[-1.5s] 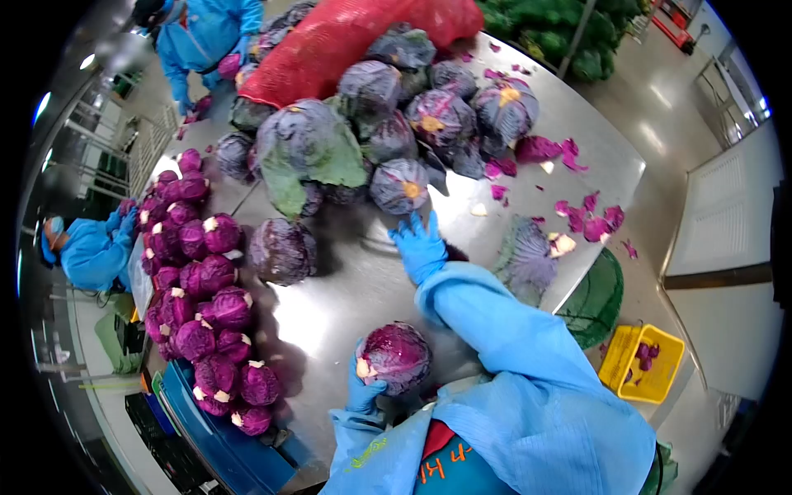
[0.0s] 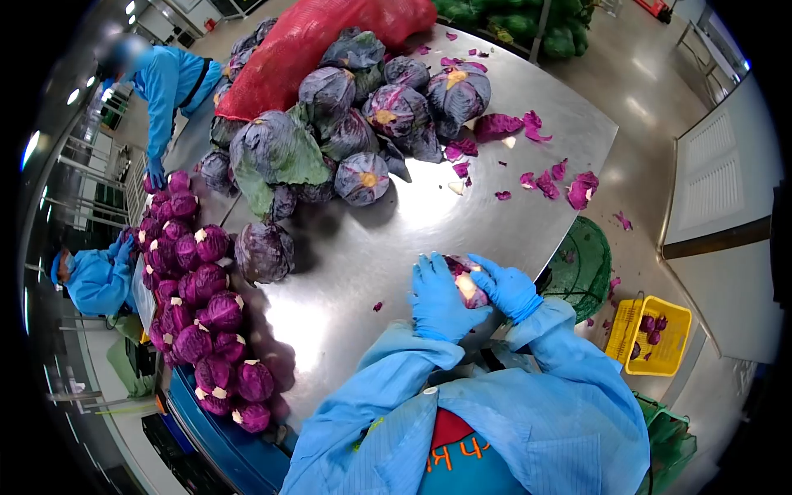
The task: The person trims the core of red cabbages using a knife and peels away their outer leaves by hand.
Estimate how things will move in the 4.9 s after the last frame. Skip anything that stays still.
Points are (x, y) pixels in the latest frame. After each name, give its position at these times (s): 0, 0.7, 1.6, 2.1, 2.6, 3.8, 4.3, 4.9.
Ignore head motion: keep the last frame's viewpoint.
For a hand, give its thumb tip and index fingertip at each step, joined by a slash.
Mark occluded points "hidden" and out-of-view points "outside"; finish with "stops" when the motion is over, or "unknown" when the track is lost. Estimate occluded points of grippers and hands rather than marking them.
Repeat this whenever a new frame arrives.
red cabbage head: (462, 283) (449, 298) (438, 296) (436, 305) (427, 312) (417, 274) (445, 266) (442, 268)
curved knife: hidden hidden (460, 265) (451, 263) hidden hidden (451, 255) (469, 210)
magenta cabbage leaf: hidden (449, 257) (478, 213) stops
magenta cabbage leaf: hidden hidden hidden hidden (486, 286) (531, 249) stops
left hand: (484, 306)/(434, 256) (468, 324)/(415, 276) (462, 322)/(407, 275) (458, 328)/(410, 278) (446, 335)/(400, 288) (426, 303)/(399, 243) (463, 292)/(420, 241) (472, 285)/(419, 246)
right hand: (471, 277)/(474, 257) (464, 274)/(468, 260) (463, 277)/(472, 270) (447, 292)/(443, 279) (489, 272)/(484, 267) (474, 277)/(475, 259) (457, 270)/(463, 239) (475, 220)/(475, 222)

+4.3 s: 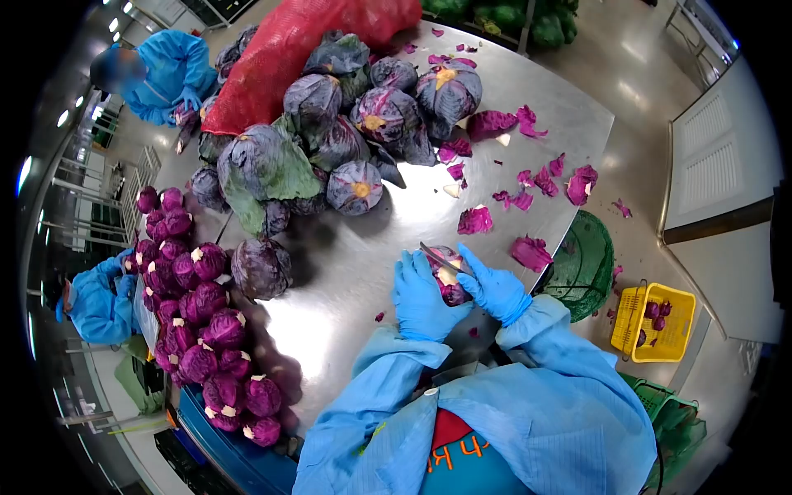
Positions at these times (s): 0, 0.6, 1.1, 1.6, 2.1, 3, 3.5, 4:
red cabbage head: (444, 276) (442, 278) (416, 302) (418, 300) (400, 304) (412, 319) (410, 307) (435, 290)
curved knife: (450, 264) (466, 214) (453, 232) (437, 252) (425, 263) (400, 285) (453, 270) (458, 270)
long magenta cabbage leaf: hidden (467, 246) (501, 250) (512, 235) stops
broad purple cabbage leaf: hidden hidden hidden hidden (466, 285) (480, 249) stops
left hand: (464, 301)/(418, 252) (474, 294)/(417, 258) (442, 324)/(378, 291) (437, 319)/(380, 284) (404, 321)/(369, 283) (415, 348)/(394, 284) (428, 341)/(386, 285) (454, 310)/(406, 261)
right hand: (458, 279)/(461, 246) (473, 225)/(473, 226) (497, 235)/(510, 221) (428, 273)/(432, 273) (483, 261)/(482, 251) (427, 301)/(413, 293) (460, 294)/(453, 286) (465, 290)/(477, 278)

